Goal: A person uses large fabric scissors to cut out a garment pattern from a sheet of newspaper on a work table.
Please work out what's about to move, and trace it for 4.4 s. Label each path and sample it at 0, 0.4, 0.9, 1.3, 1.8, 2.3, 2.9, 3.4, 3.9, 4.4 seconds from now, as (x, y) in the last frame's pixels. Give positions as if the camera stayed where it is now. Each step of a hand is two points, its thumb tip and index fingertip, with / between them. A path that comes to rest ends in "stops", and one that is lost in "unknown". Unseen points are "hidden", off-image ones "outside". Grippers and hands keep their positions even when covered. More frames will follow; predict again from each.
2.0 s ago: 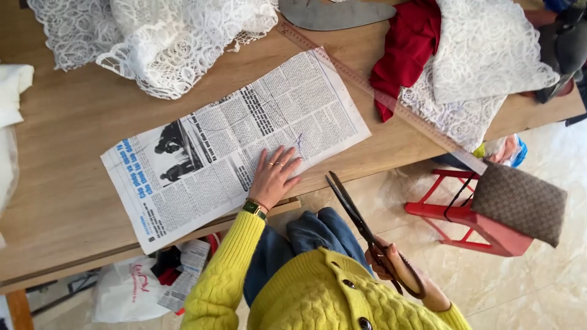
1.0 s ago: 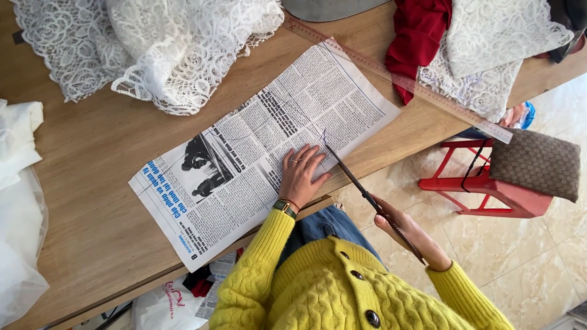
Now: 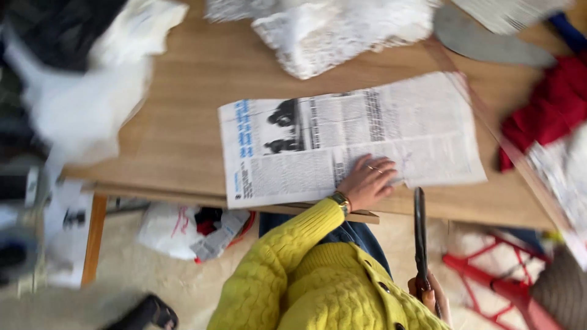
large black fabric scissors: (421, 257) (422, 214) (385, 199) (375, 183) (376, 186) (380, 187) (376, 162) (377, 160) (384, 186) (384, 188)
left hand: (392, 188)/(396, 172) (403, 189)/(389, 163) (379, 184)/(356, 160) (376, 186)/(352, 162) (375, 185)/(351, 163) (380, 186)/(355, 163) stops
right hand: (428, 291)/(411, 272) (431, 242)/(429, 240) (403, 216)/(381, 194) (397, 201)/(375, 182) (396, 200)/(375, 186) (402, 203)/(382, 191) (389, 166)/(383, 181) (386, 163)/(391, 188) (406, 201)/(380, 186) (406, 203)/(379, 184)

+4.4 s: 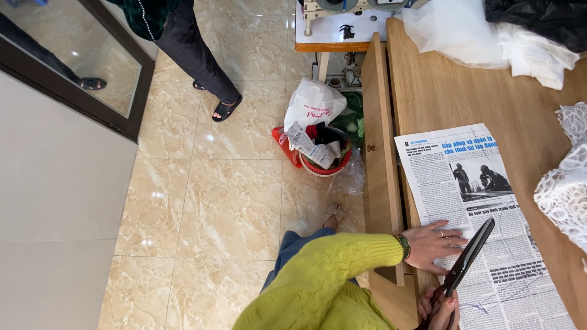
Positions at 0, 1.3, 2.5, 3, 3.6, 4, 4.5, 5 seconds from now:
large black fabric scissors: (454, 277) (455, 277) hidden (436, 324) outside (397, 314) (423, 311) (419, 324)
newspaper pattern sheet with blue headline: (482, 240) (482, 240) (482, 240) (482, 240) (459, 241) stops
left hand: (448, 276)/(461, 252) (446, 274)/(464, 251) (423, 219)/(449, 206) (438, 241)/(465, 225) (452, 299)/(471, 308) (445, 295)/(462, 299) (446, 293)/(453, 292) (448, 291)/(453, 288)

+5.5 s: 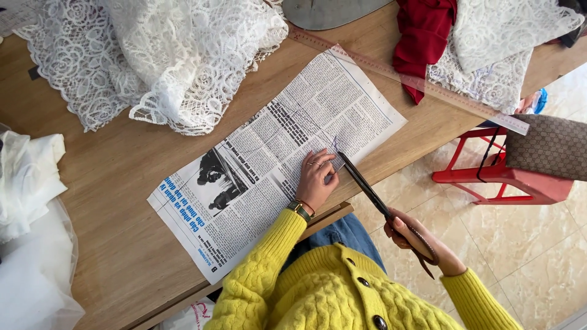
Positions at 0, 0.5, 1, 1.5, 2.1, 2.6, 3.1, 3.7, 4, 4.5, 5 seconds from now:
large black fabric scissors: (384, 211) (380, 211) (370, 210) (364, 209) (353, 208) (341, 206) (333, 201) (334, 202) (353, 205) (380, 177) (387, 158)
left hand: (334, 174)/(330, 176) (333, 173)/(328, 175) (331, 172)/(325, 174) (329, 170)/(322, 172) (325, 167)/(317, 170) (323, 165)/(316, 168) (321, 163)/(314, 167) (322, 164)/(315, 168) (324, 164)/(317, 168) (328, 165)/(325, 165) (333, 164)/(307, 145)
right hand: (395, 216)/(377, 223) (384, 221)/(372, 208) (374, 222)/(365, 207) (365, 220)/(358, 207) (350, 214)/(348, 200) (338, 210)/(338, 196) (330, 204)/(331, 191) (335, 205)/(331, 194) (359, 206)/(347, 203) (390, 181)/(380, 194) (398, 164)/(391, 179)

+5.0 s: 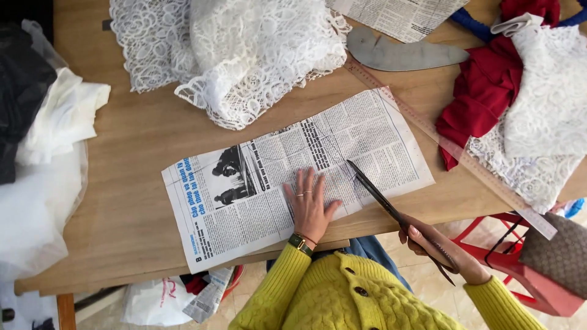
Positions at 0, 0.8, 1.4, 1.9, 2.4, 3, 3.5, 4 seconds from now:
large black fabric scissors: (398, 216) (395, 214) (393, 214) (385, 204) (378, 196) (367, 188) (363, 183) (388, 204)
newspaper pattern sheet with blue headline: (295, 177) (299, 180) (297, 179) (296, 179) (294, 180) (293, 181) (292, 181) (290, 191)
right hand: (407, 228)/(395, 239) (406, 225)/(381, 211) (400, 223)/(378, 207) (390, 207)/(377, 217) (382, 199)/(371, 208) (372, 191)/(359, 196) (365, 188)/(354, 189) (394, 210)/(394, 223)

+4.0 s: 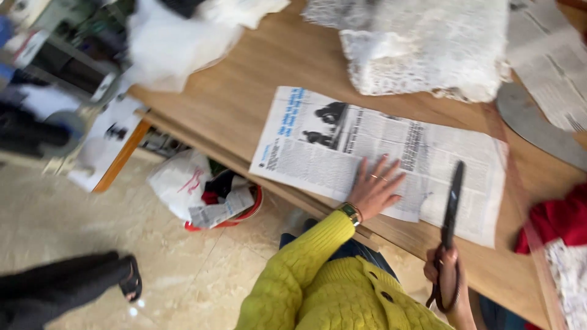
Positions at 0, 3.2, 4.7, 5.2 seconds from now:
large black fabric scissors: (448, 237) outside outside outside
newspaper pattern sheet with blue headline: (381, 163) (365, 188) stops
right hand: (450, 244)/(440, 256) outside outside outside

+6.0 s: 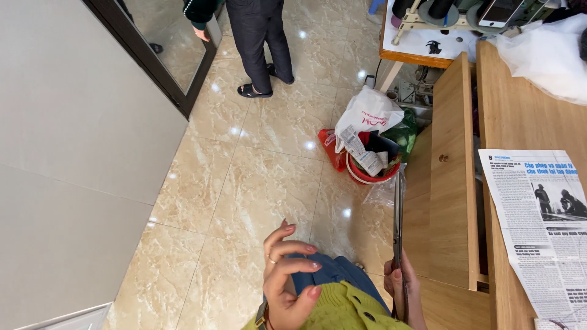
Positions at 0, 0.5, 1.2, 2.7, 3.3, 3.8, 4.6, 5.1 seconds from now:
large black fabric scissors: (398, 248) (396, 247) (394, 248) (552, 280) outside (586, 296) (548, 249) (547, 254)
newspaper pattern sheet with blue headline: (541, 240) (541, 240) (541, 240) (541, 240) outside outside (571, 235) (574, 235)
left hand: (317, 280)/(317, 269) (325, 260)/(328, 257) (321, 247)/(321, 245) (498, 264)/(496, 257) (550, 269)/(555, 246) (555, 250)/(561, 231) (530, 247)/(546, 234) (530, 247)/(539, 232)
right hand: (396, 269)/(395, 242) (394, 268)/(394, 241) (393, 268)/(392, 242) (545, 291)/(522, 296) outside (585, 307)/(559, 297) (550, 264)/(535, 251) (550, 269)/(524, 266)

